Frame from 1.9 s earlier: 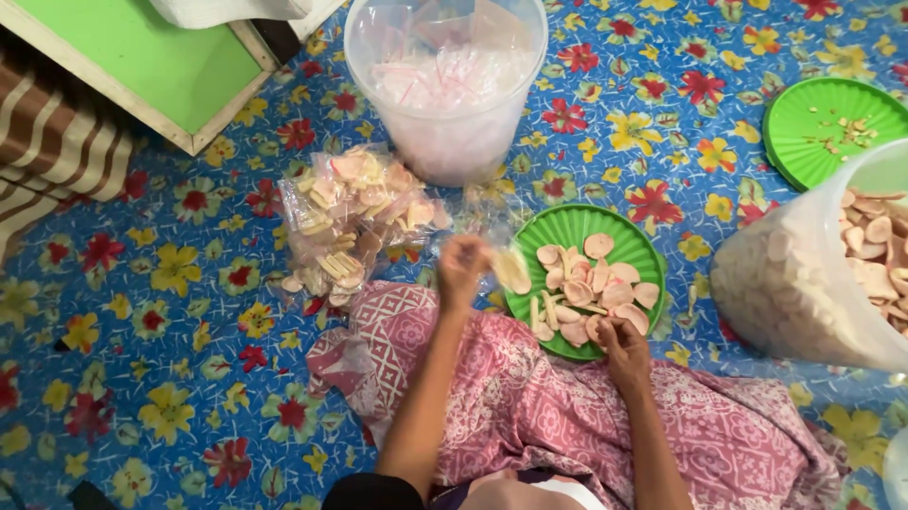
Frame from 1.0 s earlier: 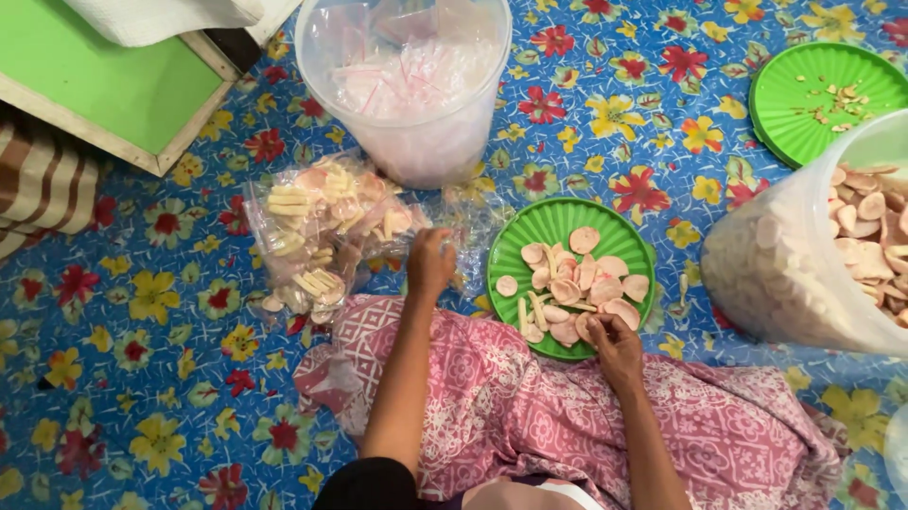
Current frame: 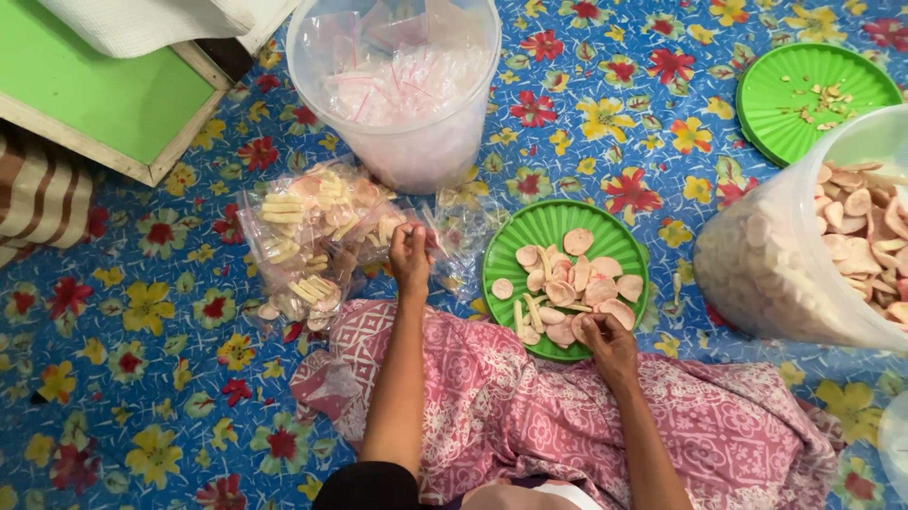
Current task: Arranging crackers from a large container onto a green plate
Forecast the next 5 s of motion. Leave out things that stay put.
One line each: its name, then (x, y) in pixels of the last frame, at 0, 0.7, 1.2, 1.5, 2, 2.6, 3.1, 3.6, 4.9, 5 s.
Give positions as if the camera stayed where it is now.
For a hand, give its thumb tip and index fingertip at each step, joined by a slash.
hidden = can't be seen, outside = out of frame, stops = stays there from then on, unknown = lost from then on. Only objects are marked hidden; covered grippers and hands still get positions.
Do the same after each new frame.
small clear zip bag: (433, 241) (559, 314) (563, 316) (569, 319) (588, 323) (601, 321) (587, 324) (577, 323) (608, 283) (606, 289)
left hand: (421, 229)/(418, 232) (544, 310)/(559, 297) (536, 308)/(529, 283) (540, 314)/(546, 291) (564, 323)/(560, 296) (571, 324)/(566, 288) (562, 316)/(558, 291) (550, 303)/(550, 299) (491, 277)/(484, 281) (509, 281)/(503, 289)
right hand: (587, 320)/(586, 319) (593, 322)/(592, 304) (602, 323)/(597, 310) (605, 324)/(600, 315) (623, 322)/(622, 318) (630, 323)/(631, 319) (632, 321)/(636, 321) (618, 322)/(620, 319) (618, 318)/(621, 313) (615, 317)/(615, 313)

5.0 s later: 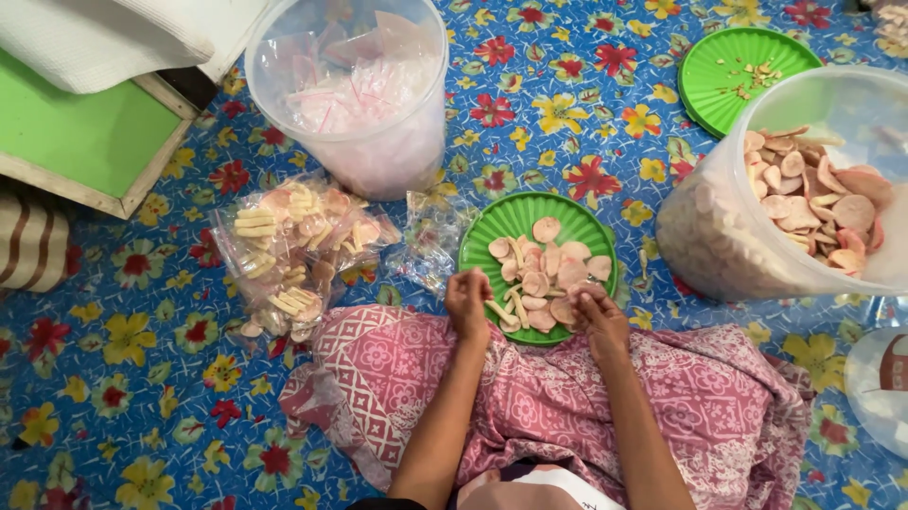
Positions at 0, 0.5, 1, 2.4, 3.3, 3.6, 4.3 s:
small clear zip bag: (575, 269) (551, 305) (551, 310) (543, 300) (550, 319) (547, 316) (536, 295)
left hand: (479, 269)/(475, 277) (553, 324)/(548, 307) (540, 309)/(535, 306) (529, 294)/(525, 275) (543, 318)/(542, 308) (543, 309)/(541, 303) (519, 279)/(515, 276)
right hand: (586, 295)/(586, 291) (557, 306)/(559, 306) (561, 304)/(569, 302) (559, 308)/(558, 301) (554, 318)/(548, 306) (552, 315)/(547, 303) (564, 304)/(561, 292)

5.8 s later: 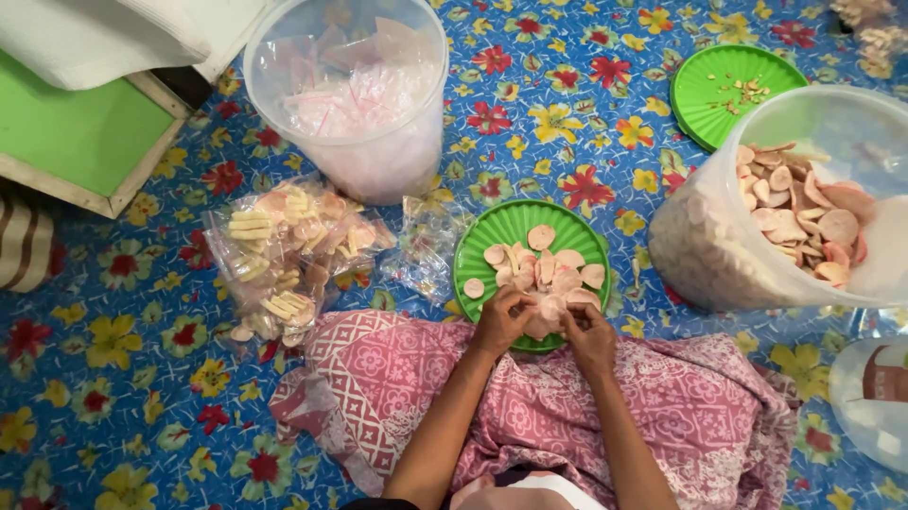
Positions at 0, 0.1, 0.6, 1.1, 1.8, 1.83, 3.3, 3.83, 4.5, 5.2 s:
small clear zip bag: (546, 312) (545, 312) (545, 307) (547, 293) (514, 273) (514, 273) (523, 287) (535, 295) (537, 300) (542, 312)
oval pink cracker: (583, 299) (583, 299) (583, 299) (583, 299) (583, 299) (583, 299) (589, 298) (571, 299) (553, 305) (546, 311)
left hand: (539, 311)/(536, 302) (542, 316)/(540, 298) (543, 316)/(539, 293) (546, 309)/(542, 288) (497, 277)/(489, 268) (497, 277)/(489, 267) (509, 287)/(502, 274) (523, 291)/(521, 277) (530, 299)/(525, 269) (545, 317)/(537, 296)
right hand: (562, 314)/(567, 307) (560, 313)/(562, 305) (567, 305)/(561, 305) (567, 303)/(564, 302) (546, 325)/(552, 308) (547, 327)/(552, 309) (585, 305)/(601, 287) (582, 304)/(588, 294) (566, 308)/(571, 298) (549, 324)/(558, 302)

